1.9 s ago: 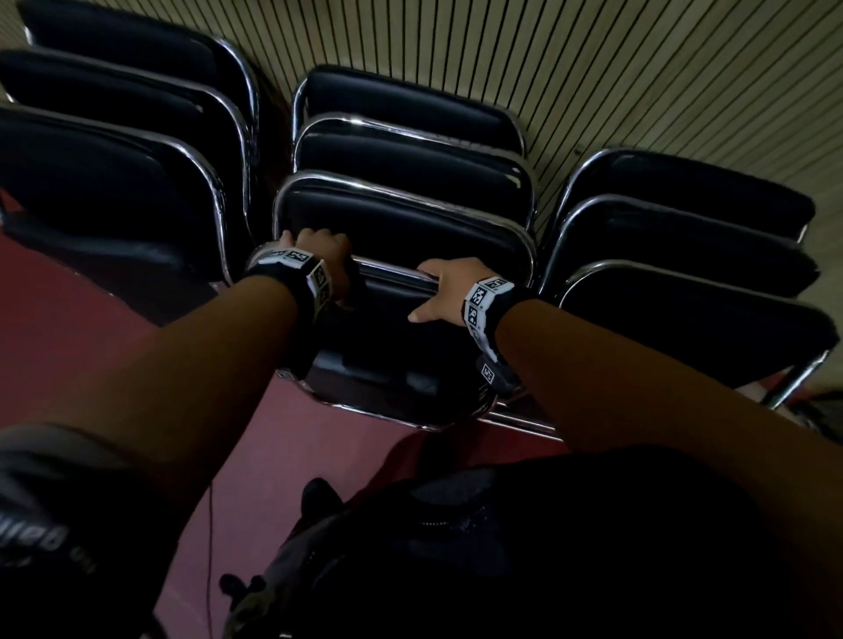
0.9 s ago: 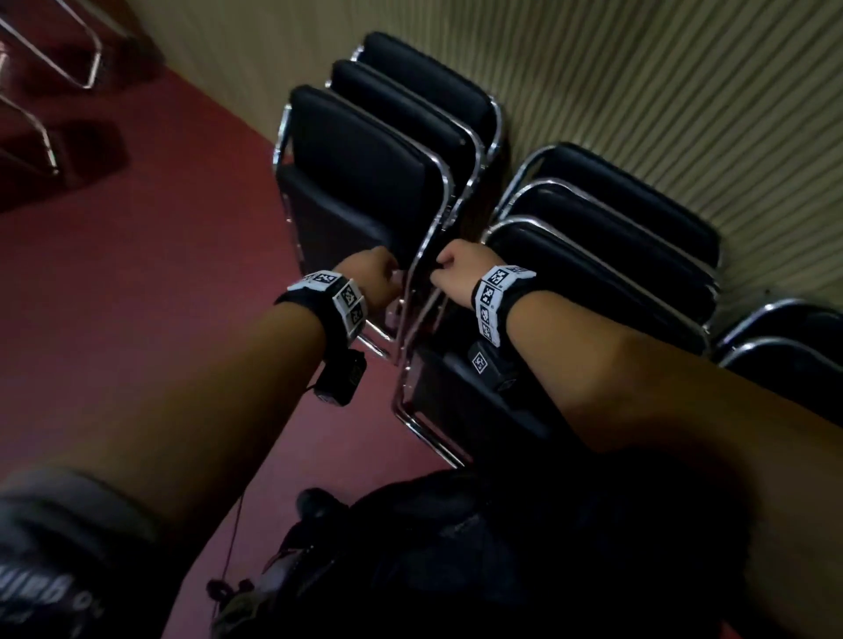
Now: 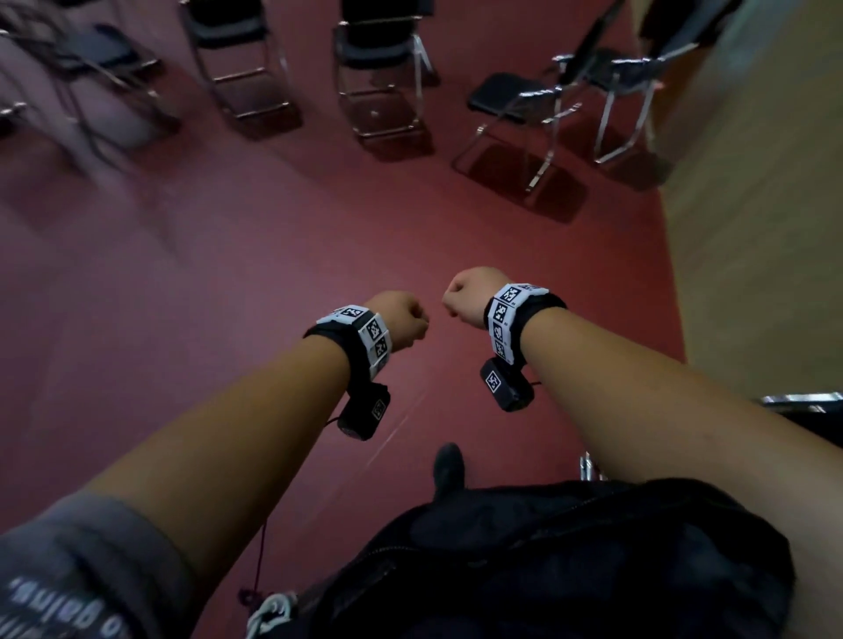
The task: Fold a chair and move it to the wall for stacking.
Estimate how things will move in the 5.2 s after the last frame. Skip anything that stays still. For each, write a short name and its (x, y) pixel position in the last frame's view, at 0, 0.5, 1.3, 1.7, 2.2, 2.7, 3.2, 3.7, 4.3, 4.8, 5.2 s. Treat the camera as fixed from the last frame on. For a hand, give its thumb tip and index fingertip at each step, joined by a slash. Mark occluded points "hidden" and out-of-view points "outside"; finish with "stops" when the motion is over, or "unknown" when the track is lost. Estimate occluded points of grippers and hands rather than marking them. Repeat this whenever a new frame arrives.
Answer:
black padded folding chair: (90, 55) (90, 55) (90, 55) (90, 55) (90, 55) (90, 55) (90, 55) (90, 55) (90, 55) (63, 69) (97, 73)
left hand: (419, 327)/(421, 334) (296, 230)/(302, 238) (98, 129)/(107, 137) (61, 86)/(67, 93) outside outside outside outside outside outside outside
right hand: (449, 298)/(454, 314) (322, 204)/(324, 215) (124, 103)/(129, 113) (85, 68)/(89, 76) outside/(11, 2) outside outside outside outside outside outside

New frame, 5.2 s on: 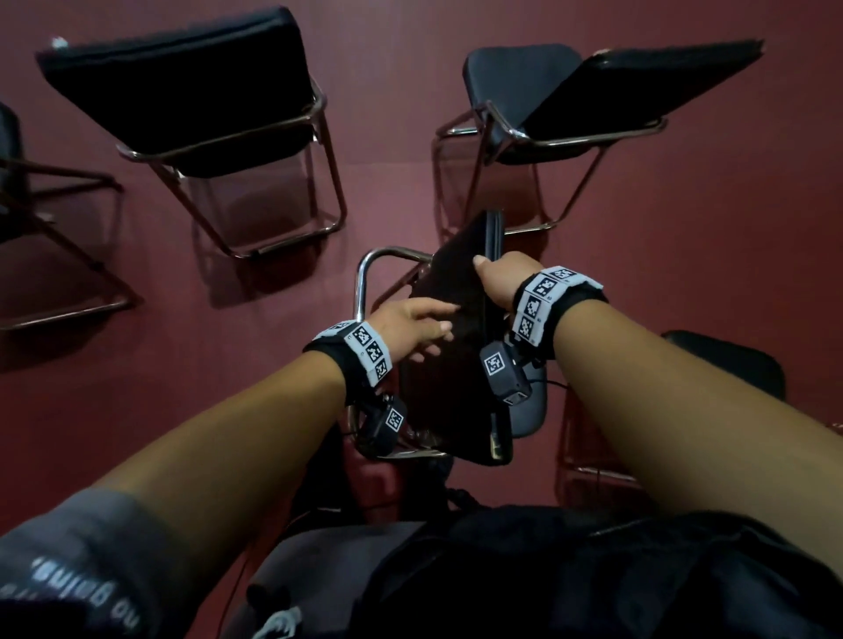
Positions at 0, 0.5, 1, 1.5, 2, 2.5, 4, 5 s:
black padded folding chair: (454, 356) (446, 354) (456, 352) (494, 355) (454, 361) (372, 355) (354, 304) (395, 311)
left hand: (446, 326)/(455, 311) (387, 348)/(354, 344) (401, 360)/(380, 358) (468, 365)/(480, 358) (466, 342)/(453, 352) (312, 360)/(291, 351) (301, 264)/(290, 224) (443, 234)/(441, 222)
right hand: (480, 252)/(497, 273) (486, 258)/(498, 274) (496, 262)/(508, 276) (515, 267)/(527, 280) (422, 279)/(431, 285) (352, 293)/(351, 300) (324, 197)/(351, 152) (462, 282)/(477, 266)

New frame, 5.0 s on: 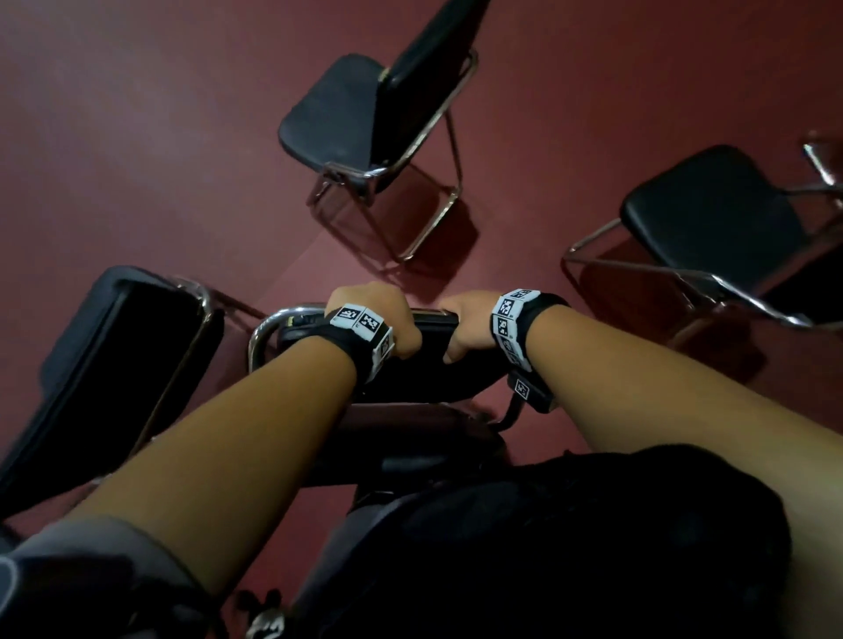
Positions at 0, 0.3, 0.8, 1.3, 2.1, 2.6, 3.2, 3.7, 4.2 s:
black padded folding chair: (408, 382) (468, 409) (714, 573) outside outside outside outside outside outside
left hand: (401, 344)/(389, 333) (507, 380)/(500, 367) (785, 579)/(802, 566) outside outside outside outside outside outside
right hand: (449, 363)/(448, 334) (513, 438)/(523, 410) (736, 625)/(759, 621) outside outside outside outside outside outside

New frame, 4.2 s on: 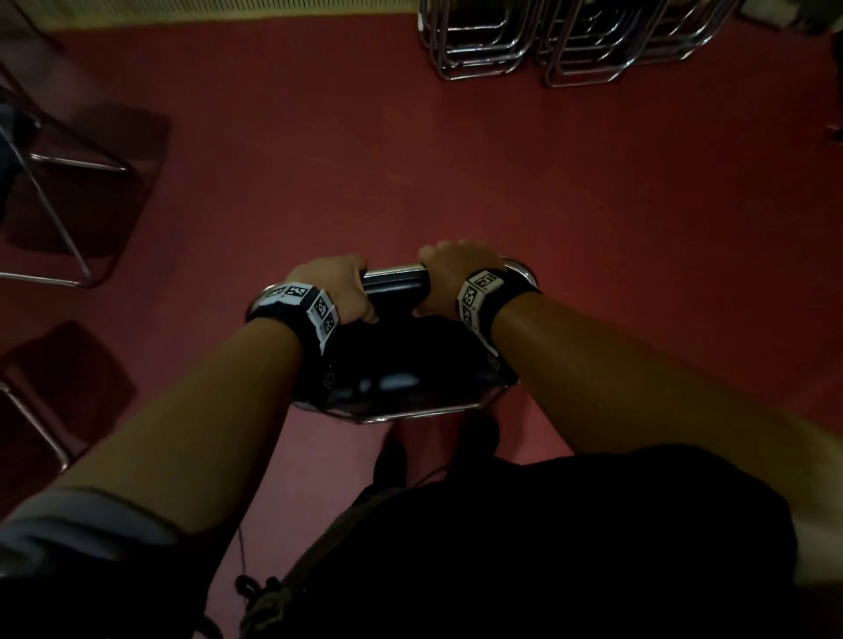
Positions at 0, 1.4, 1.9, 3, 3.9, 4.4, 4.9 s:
black padded folding chair: (395, 349) (570, 58) (546, 26) outside outside outside outside
left hand: (379, 321)/(363, 289) (555, 40)/(542, 21) (533, 5)/outside outside outside outside outside
right hand: (413, 310)/(428, 270) (578, 49)/(581, 33) (555, 11)/(553, 2) outside outside outside outside

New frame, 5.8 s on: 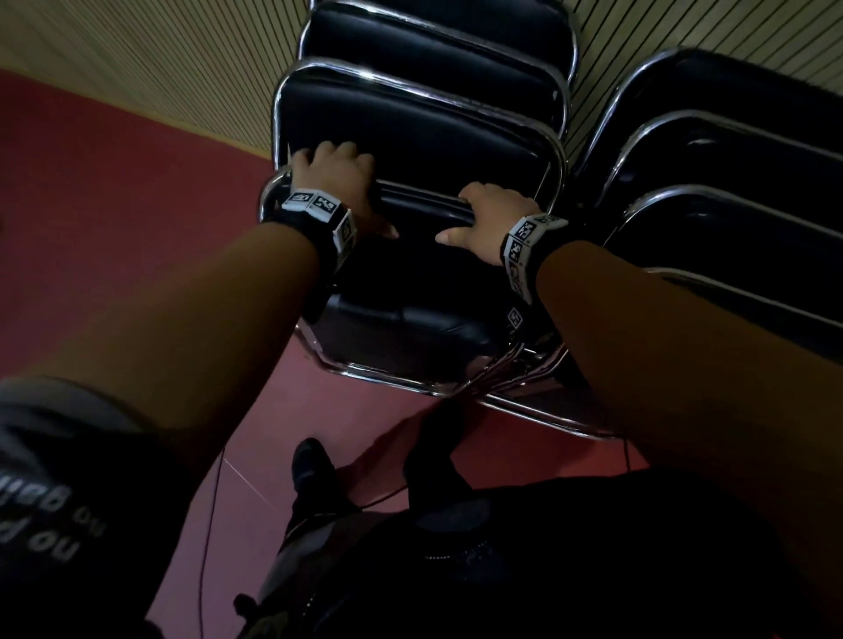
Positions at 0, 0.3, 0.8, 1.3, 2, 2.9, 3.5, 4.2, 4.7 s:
black padded folding chair: (408, 290) (407, 291) (406, 289) (374, 310) (127, 393) hidden hidden hidden hidden
left hand: (394, 237)/(365, 179) (355, 244)/(349, 174) (353, 235)/(343, 163) (322, 228)/(311, 176) outside outside outside unknown
right hand: (437, 233)/(464, 193) (440, 231)/(466, 192) (440, 225)/(469, 189) (422, 233)/(435, 195) outside outside outside unknown

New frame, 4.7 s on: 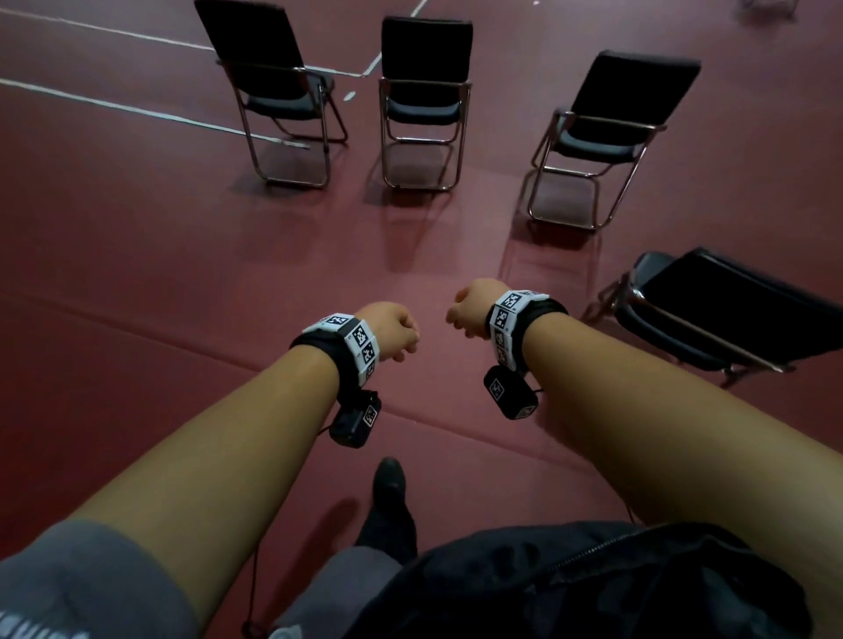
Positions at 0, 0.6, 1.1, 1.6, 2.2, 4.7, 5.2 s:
left hand: (411, 336)/(415, 344) (361, 165)/(366, 167) (336, 82)/(340, 83) (322, 40)/(325, 41) (289, 11)/(292, 12) unknown
right hand: (450, 316)/(458, 324) (385, 157)/(390, 166) (357, 77)/(358, 82) (339, 32)/(340, 37) (304, 5)/(309, 14) outside/(235, 4) (225, 4)/(233, 12)

